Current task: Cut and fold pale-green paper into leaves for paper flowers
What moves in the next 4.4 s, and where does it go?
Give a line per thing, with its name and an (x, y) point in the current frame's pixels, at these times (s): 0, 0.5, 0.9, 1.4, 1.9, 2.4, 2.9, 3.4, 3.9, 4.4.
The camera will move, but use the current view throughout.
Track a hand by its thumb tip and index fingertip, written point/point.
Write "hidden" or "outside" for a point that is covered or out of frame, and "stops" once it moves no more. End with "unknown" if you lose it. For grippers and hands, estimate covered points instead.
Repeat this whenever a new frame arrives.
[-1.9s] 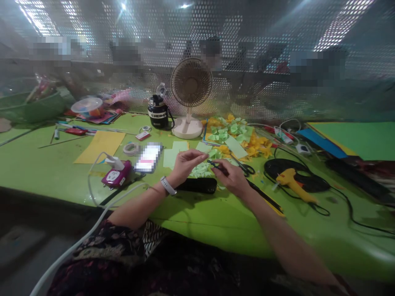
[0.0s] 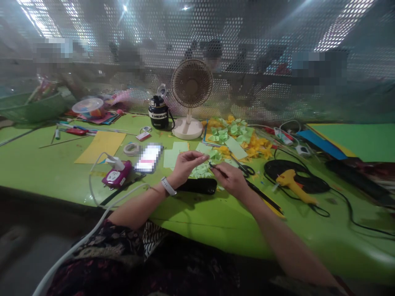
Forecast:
left hand: (207, 158)/(204, 158) (207, 159)/(206, 158) (208, 160)/(206, 159) (204, 154)/(202, 154) (205, 155)/(204, 155) (205, 157)/(205, 156) (203, 153)/(203, 153) stops

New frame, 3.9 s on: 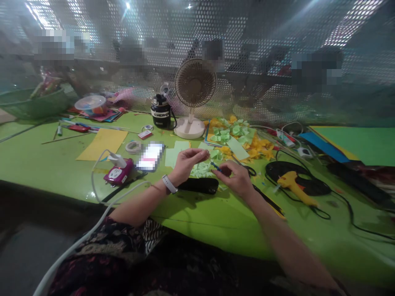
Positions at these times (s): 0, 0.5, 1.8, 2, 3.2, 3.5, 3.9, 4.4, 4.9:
blue-handled quilling needle tool: (217, 167) (219, 167) (217, 164) (218, 164) (232, 164) (229, 168) (232, 167) (230, 170) (240, 165)
pale-green rolled paper strip: (208, 157) (208, 156) (209, 158) (210, 158) (214, 164) (216, 168) (215, 162) (215, 165) (222, 167)
left hand: (206, 153)/(205, 153) (206, 153)/(206, 153) (205, 152)/(207, 154) (204, 152)/(206, 154) (212, 160)/(211, 169) (214, 162)/(211, 170) (211, 158)/(214, 161) (213, 159)/(220, 159) (219, 170)/(221, 169)
right hand: (212, 171)/(218, 172) (213, 170)/(219, 170) (217, 166)/(213, 169) (217, 167)/(213, 167) (224, 167)/(221, 163) (220, 170)/(216, 173) (218, 167)/(216, 165) (215, 171)/(217, 172) (224, 160)/(226, 163)

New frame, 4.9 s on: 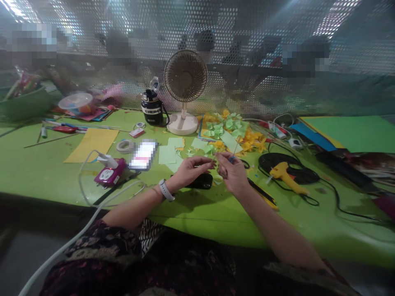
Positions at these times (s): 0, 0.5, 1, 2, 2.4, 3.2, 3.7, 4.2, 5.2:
blue-handled quilling needle tool: (232, 159) (227, 155) (215, 159) (213, 161) (212, 162) (211, 161) (214, 160) stops
pale-green rolled paper strip: (215, 162) (212, 158) (207, 156) stops
left hand: (212, 165)/(215, 163) (208, 159)/(209, 159) (204, 152)/(204, 153) (205, 158)/(205, 157) (206, 158)/(205, 157) (204, 157)/(204, 156) (202, 154)/(201, 153) stops
right hand: (216, 154)/(219, 158) (218, 152)/(217, 156) (213, 158)/(214, 165) (211, 161)/(210, 168) (210, 163)/(212, 172) (208, 163)/(208, 170) (212, 160)/(209, 162) (207, 165)/(209, 160) (210, 163)/(208, 162)

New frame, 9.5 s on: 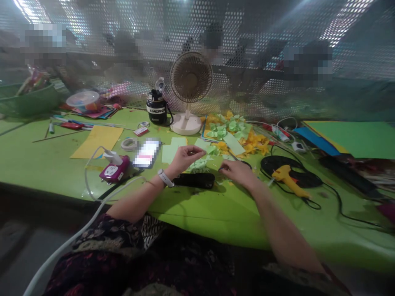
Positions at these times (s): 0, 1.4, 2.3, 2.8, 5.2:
blue-handled quilling needle tool: (221, 171) (227, 177) stops
yellow hot glue gun: (288, 178) (288, 178) (288, 178) (288, 178) (231, 164)
right hand: (222, 170)/(222, 170) (217, 159)/(214, 161) (221, 153)/(220, 152) (213, 161)/(215, 161) (218, 169)/(217, 160)

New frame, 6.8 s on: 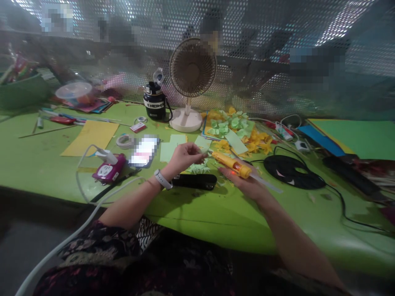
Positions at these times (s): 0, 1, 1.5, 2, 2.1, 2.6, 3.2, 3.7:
yellow hot glue gun: (233, 164) (232, 165) (235, 163) (237, 162) (243, 162) (264, 149) (281, 172) (286, 177)
left hand: (210, 156)/(198, 154) (211, 157)/(199, 154) (211, 158)/(199, 155) (210, 154)/(200, 154) (210, 154)/(200, 154) (208, 151)/(200, 154) (207, 151)/(199, 153) (205, 149)/(196, 150)

